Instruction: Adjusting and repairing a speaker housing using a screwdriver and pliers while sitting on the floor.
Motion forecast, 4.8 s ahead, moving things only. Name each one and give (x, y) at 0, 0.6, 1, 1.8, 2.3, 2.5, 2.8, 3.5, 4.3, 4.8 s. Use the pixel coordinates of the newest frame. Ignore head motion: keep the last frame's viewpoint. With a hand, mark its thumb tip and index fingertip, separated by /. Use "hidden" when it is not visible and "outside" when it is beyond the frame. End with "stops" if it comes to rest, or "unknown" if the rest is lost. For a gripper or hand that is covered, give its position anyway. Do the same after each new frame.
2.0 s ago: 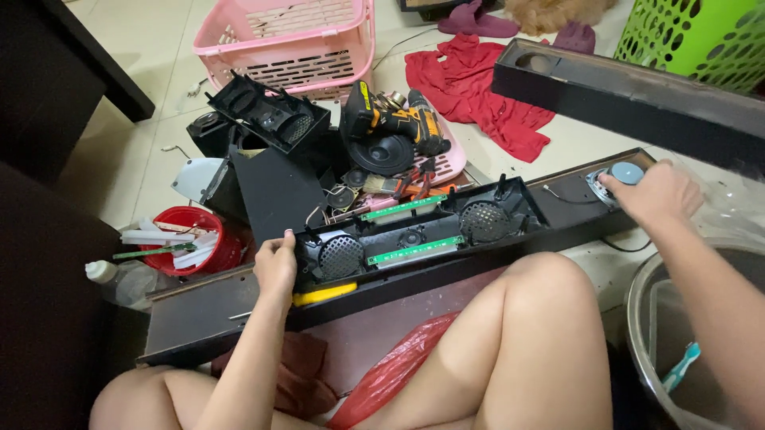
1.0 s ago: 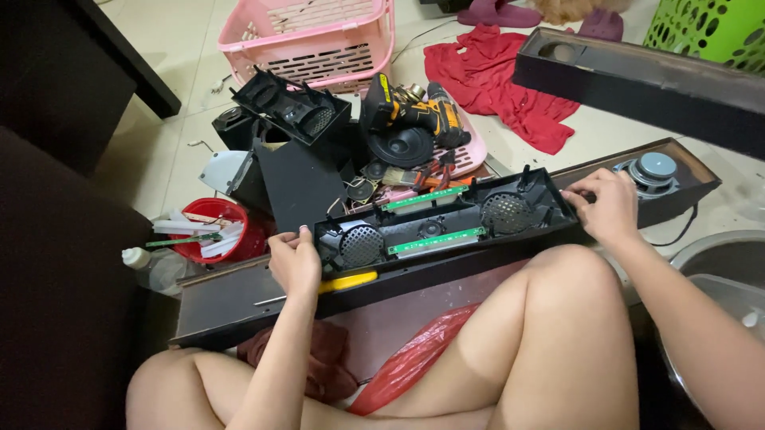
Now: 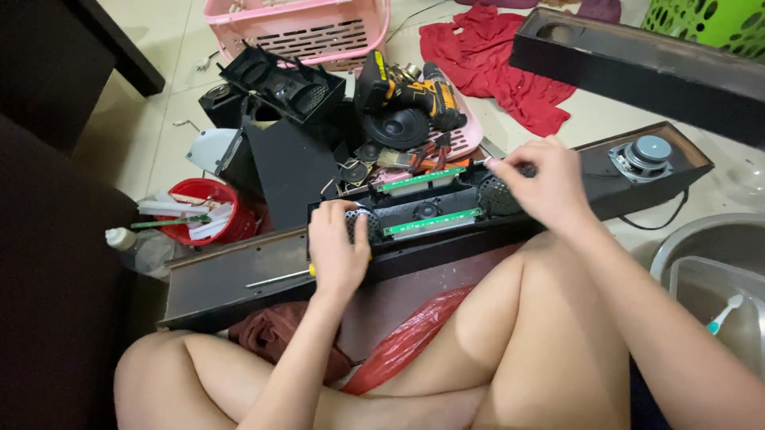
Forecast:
left hand: (363, 219)/(358, 210) (470, 255)/(430, 167) (465, 245)/(432, 165) (444, 234)/(435, 170) (443, 233)/(435, 169) (442, 232)/(435, 169) (440, 232)/(435, 170) (443, 229)/(434, 167) (464, 242)/(435, 168) (462, 245)/(435, 170)
right hand: (496, 165)/(503, 172) (457, 182)/(461, 183) (459, 183)/(463, 186) (459, 189)/(463, 192) (458, 188)/(464, 196) (461, 190)/(467, 197) (461, 187)/(468, 196) (463, 186)/(468, 193) (475, 201)/(484, 191) (474, 204)/(482, 201)

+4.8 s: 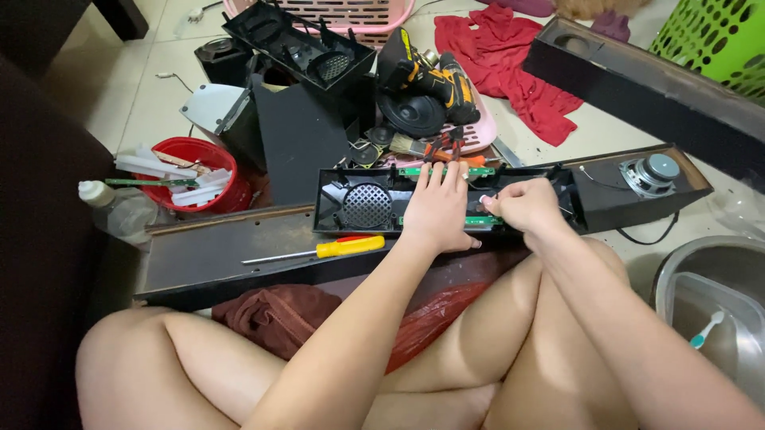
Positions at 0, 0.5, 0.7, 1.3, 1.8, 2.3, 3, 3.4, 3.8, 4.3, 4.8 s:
yellow-handled screwdriver: (325, 250) (325, 250) (325, 250) (325, 250) (325, 250) (325, 250) (308, 252) (309, 250) (307, 253) stops
short thin black wire: hidden hidden hidden hidden (512, 152) (351, 184) hidden hidden hidden hidden hidden
left hand: (476, 246)/(458, 165) (477, 251)/(458, 165) (475, 248)/(459, 164) (478, 248)/(460, 165) (456, 245)/(464, 157) (342, 176)/(347, 181) (154, 173)/(164, 188) (124, 247)/(156, 277) (131, 246)/(162, 274) (223, 246)/(215, 255) (321, 264)/(308, 246)
right hand: (487, 205)/(494, 204) (495, 195)/(496, 205) (483, 199)/(486, 207) (484, 189)/(486, 197) (513, 162)/(519, 166) (350, 200)/(348, 201) (330, 249)/(331, 248) (326, 262)/(325, 244) (336, 257)/(335, 243) (339, 255)/(334, 239) (401, 265)/(410, 311)

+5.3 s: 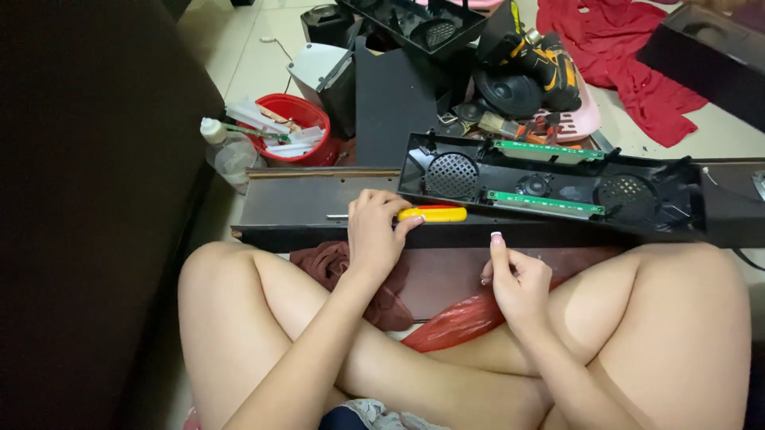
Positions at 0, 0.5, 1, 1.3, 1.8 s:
yellow-handled screwdriver: (406, 215) (407, 218) (406, 215) (385, 216) (433, 260)
left hand: (423, 220)/(412, 211) (419, 219)/(401, 214) (419, 214)/(394, 215) (396, 204)/(368, 208) (444, 230)/(416, 258)
right hand: (495, 238)/(483, 278) (503, 236)/(486, 275) (505, 235)/(484, 272) (502, 234)/(482, 271) (524, 250)/(467, 232)

